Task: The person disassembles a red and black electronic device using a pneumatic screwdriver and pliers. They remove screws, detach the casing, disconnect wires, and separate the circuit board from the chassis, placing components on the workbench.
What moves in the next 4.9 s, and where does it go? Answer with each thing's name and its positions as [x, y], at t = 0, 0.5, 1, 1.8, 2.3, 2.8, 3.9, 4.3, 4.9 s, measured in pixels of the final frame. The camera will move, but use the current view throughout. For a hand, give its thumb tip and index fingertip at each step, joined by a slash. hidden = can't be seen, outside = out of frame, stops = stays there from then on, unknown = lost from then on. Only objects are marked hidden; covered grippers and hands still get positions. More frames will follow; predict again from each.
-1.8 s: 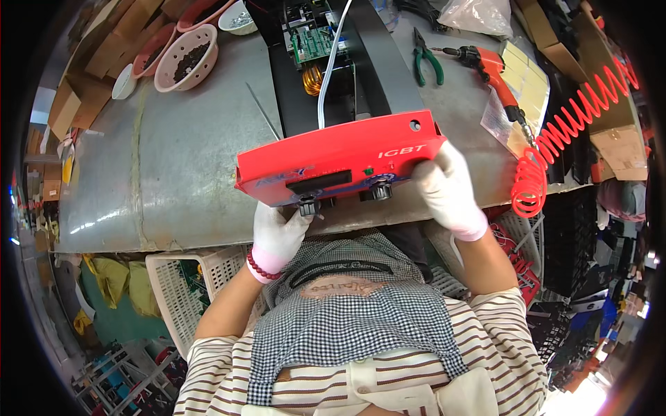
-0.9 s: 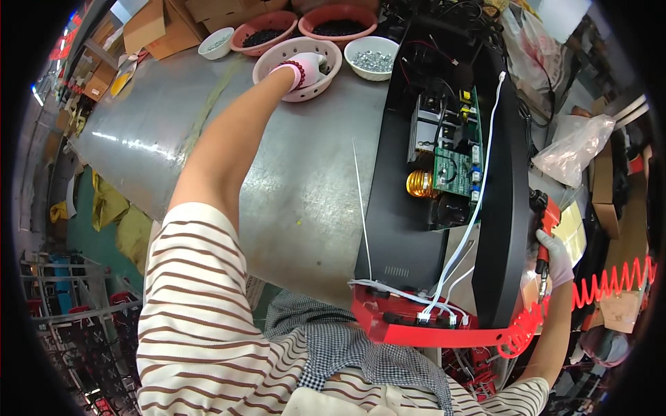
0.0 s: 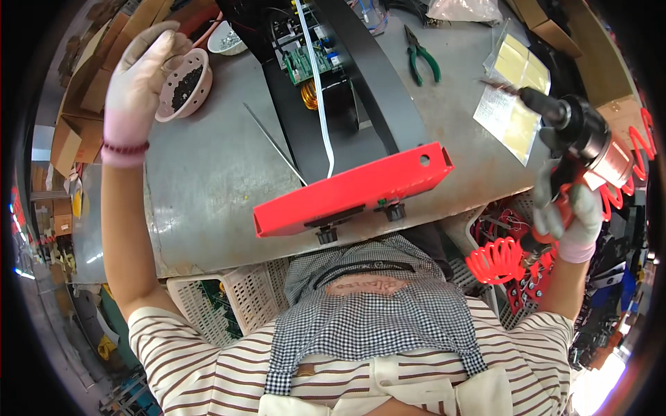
red and black electronic device: [335, 109] [335, 109] [335, 109] [369, 119] [363, 185] [372, 165] [327, 75] stops
red pneumatic screwdriver: [591, 151] [599, 198] [590, 186] [624, 156] [632, 118] hidden [493, 115] [488, 114] [479, 111]
red coiled air hose: [505, 260] [461, 267] [461, 260] [564, 251] [620, 249] hidden [564, 153] [573, 182] [599, 160]
black screw: hidden hidden [372, 110] [443, 128] [436, 133] [407, 164] hidden hidden hidden
left hand: [161, 46]/[170, 35] [271, 164]/[319, 118] [307, 144]/[308, 103] [420, 215]/[420, 105] [388, 157]/[413, 84] [416, 163]/[427, 76] [189, 58]/[191, 55] [252, 25]/[255, 18] [237, 22]/[238, 18]
right hand: [586, 184]/[543, 155] [538, 254]/[505, 169] [525, 233]/[498, 156] [601, 220]/[586, 168] [621, 85]/[598, 77] [642, 197]/[615, 156] [483, 127]/[469, 129] [492, 128]/[475, 127] [472, 130]/[459, 133]

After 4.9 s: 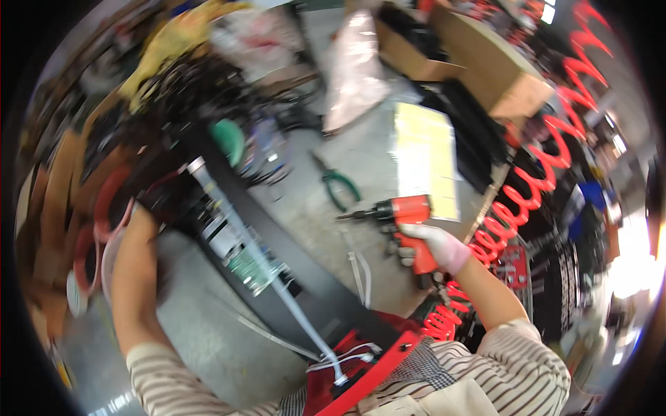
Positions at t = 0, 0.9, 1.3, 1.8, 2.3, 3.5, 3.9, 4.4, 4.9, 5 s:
red and black electronic device: [265, 276] [265, 276] [265, 276] [265, 276] [265, 276] [265, 276] [271, 314] [255, 320] [247, 323] [244, 323]
red pneumatic screwdriver: [406, 213] [405, 214] [404, 214] [425, 213] [497, 248] [451, 215] [420, 237] [417, 230] [397, 234] [396, 236]
red coiled air hose: [526, 187] [516, 196] [503, 188] [501, 209] [441, 361] [466, 313] [465, 309] [463, 314] [465, 227] [465, 231]
silver bolt: hidden hidden hidden hidden [345, 413] [346, 236] [342, 270] [334, 265] [313, 276] [313, 276]
left hand: [148, 181]/[148, 175] [147, 179]/[145, 173] [131, 174]/[132, 170] [117, 308]/[125, 286] outside/[324, 377] [190, 305]/[183, 273] [268, 335]/[257, 322] [291, 314]/[267, 291] [319, 315]/[292, 281] [318, 316]/[291, 283]
right hand: [403, 224]/[393, 231] [399, 226]/[391, 238] [398, 225]/[389, 239] [423, 225]/[412, 233] [497, 302]/[435, 281] [450, 240]/[435, 239] [420, 258]/[418, 269] [418, 248]/[405, 255] [398, 252]/[387, 267] [394, 254]/[379, 271]

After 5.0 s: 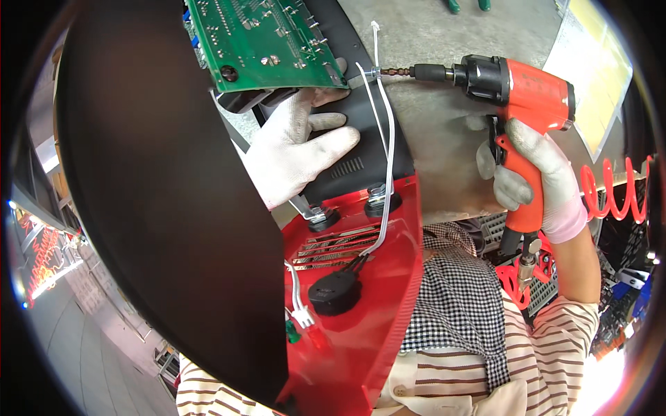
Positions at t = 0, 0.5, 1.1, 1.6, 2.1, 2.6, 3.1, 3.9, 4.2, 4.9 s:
red and black electronic device: [255, 114] [272, 117] [276, 111] [257, 108] [271, 110] [324, 24] [358, 77] stops
red pneumatic screwdriver: [528, 94] [517, 84] [531, 98] [513, 79] [507, 63] [563, 70] [522, 97] [534, 70] [530, 66] [515, 72]
red coiled air hose: [614, 189] [617, 182] [623, 185] [613, 166] [623, 158] [648, 194] hidden hidden hidden hidden
silver bolt: [371, 74] [358, 84] [364, 84] [354, 74] [347, 79] hidden hidden hidden hidden hidden
left hand: [352, 137]/[339, 73] [371, 141]/[349, 80] [388, 143]/[353, 81] [380, 143]/[349, 78] [389, 139]/[348, 78] [352, 96]/[347, 38] outside [245, 54]/[252, 49] [353, 63]/[342, 62] [362, 65]/[360, 52]
right hand: [511, 115]/[475, 123] [497, 115]/[473, 124] [503, 141]/[497, 156] [489, 118]/[485, 138] [492, 112]/[474, 113] [515, 93]/[496, 97] [542, 101]/[523, 104] [532, 90]/[508, 98] [529, 87]/[503, 95] [524, 88]/[497, 94]

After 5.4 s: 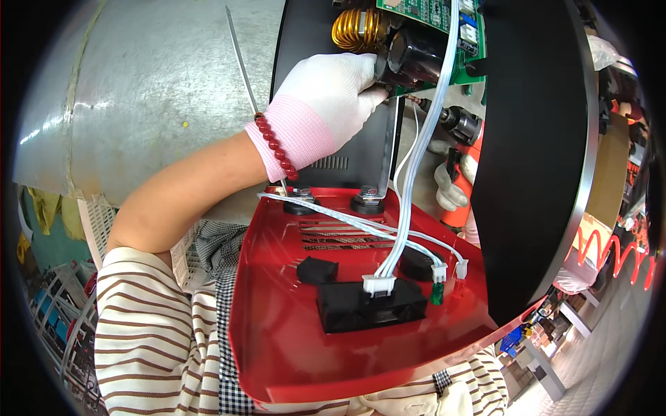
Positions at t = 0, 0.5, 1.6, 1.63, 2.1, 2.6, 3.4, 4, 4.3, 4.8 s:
red and black electronic device: [406, 104] [386, 111] [328, 63] [325, 62] [321, 46] [427, 88] [360, 76] stops
red pneumatic screwdriver: [468, 140] hidden [474, 139] [471, 136] [467, 121] [509, 154] [513, 167] [514, 175] [516, 170] [549, 207]
red coiled air hose: [614, 254] [567, 244] [523, 241] [521, 242] [520, 222] [505, 244] [500, 245] [504, 252] [501, 248] [528, 254]
silver bolt: hidden hidden [396, 91] [392, 89] [381, 74] hidden hidden hidden hidden hidden
left hand: [388, 94]/[364, 85] [364, 100]/[354, 93] [208, 87]/[245, 60] [204, 105]/[236, 68] [106, 212]/[155, 110] [332, 256]/[341, 161] [152, 78]/[216, 4] outside unknown
right hand: [469, 156]/[442, 150] [468, 152]/[440, 143] [463, 151]/[438, 154] [462, 147]/[437, 149] [453, 131]/[429, 128] [506, 157]/[491, 136] [511, 182]/[500, 155] [515, 191]/[504, 160] [514, 186]/[501, 157] [535, 224]/[526, 178]

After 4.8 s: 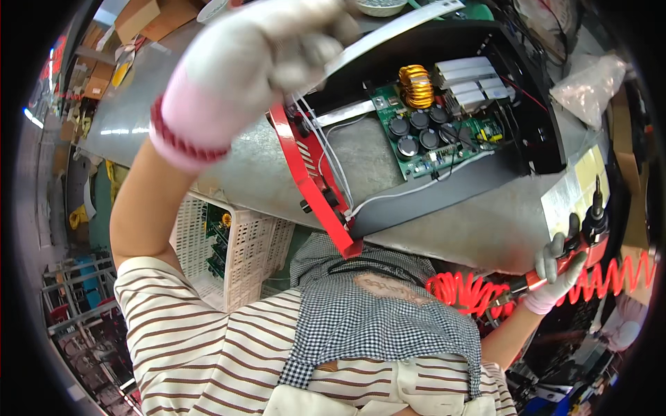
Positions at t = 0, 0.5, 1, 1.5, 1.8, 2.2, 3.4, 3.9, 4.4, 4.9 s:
red pneumatic screwdriver: [593, 234] [575, 261] [567, 249] [600, 217] [614, 168] [607, 166] [579, 106] [554, 93] [544, 85] [610, 139]
red coiled air hose: [578, 286] [472, 313] [481, 312] [501, 287] [513, 272] [496, 268] [614, 213] [629, 185] [635, 199] [594, 253]
long flat metal strip: [369, 42] [369, 42] [369, 42] [404, 47] [427, 78] [423, 89] [434, 101] [438, 101] [439, 95] [441, 93]
black screw: hidden [459, 164] [457, 168] hidden hidden hidden [493, 106] [497, 105] [502, 102] [487, 100]
left hand: outside/[347, 6] [479, 192]/[476, 168] [460, 188]/[461, 164] [397, 66]/[383, 47] [416, 92]/[403, 76] [412, 98]/[406, 81] [419, 111]/[415, 94] [427, 111]/[419, 95] [427, 105]/[419, 89] [442, 85]/[427, 80]
right hand: [582, 254]/[571, 212] [554, 296]/[520, 245] [525, 282]/[518, 228] [589, 236]/[561, 206] [613, 171]/[597, 152] [607, 176]/[591, 150] [572, 141]/[583, 162] [562, 118]/[584, 141] [555, 112]/[597, 144] [610, 87]/[597, 116]

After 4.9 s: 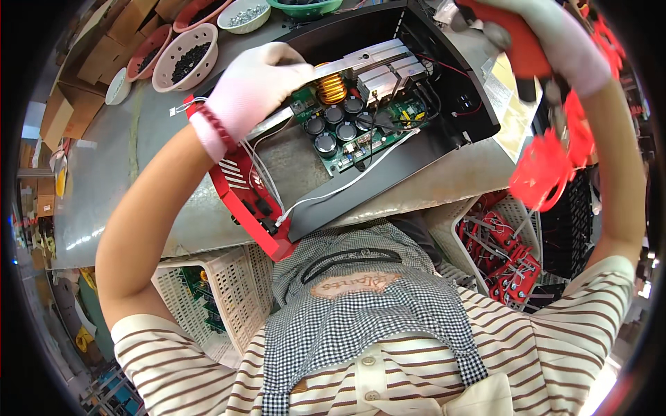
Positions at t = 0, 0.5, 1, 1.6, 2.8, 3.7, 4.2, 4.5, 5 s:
red pneumatic screwdriver: [510, 26] [527, 118] [532, 135] [525, 122] [519, 34] [393, 51] [391, 36] [402, 22] [554, 38]
red coiled air hose: [546, 161] [472, 260] [471, 256] [478, 255] [592, 162] [599, 123] [581, 114] [593, 151] [579, 124]
long flat metal strip: [312, 75] hidden hidden hidden [322, 98] stops
black screw: hidden hidden hidden [367, 98] [388, 73] [375, 77] [366, 65] [359, 56] [359, 64]
left hand: [308, 68]/[296, 70] [335, 88]/[358, 93] [380, 96]/[382, 94] [376, 96]/[375, 93] [248, 167]/[261, 128] [263, 168]/[264, 134] [274, 129]/[270, 110] [262, 127]/[258, 110] [287, 60]/[250, 62]
right hand: outside/[481, 9] [518, 151]/[496, 121] [514, 174]/[492, 142] [505, 163]/[488, 139] [464, 48]/[487, 55] [482, 39]/[504, 46] [457, 40]/[485, 41] [448, 51]/[475, 45] outside

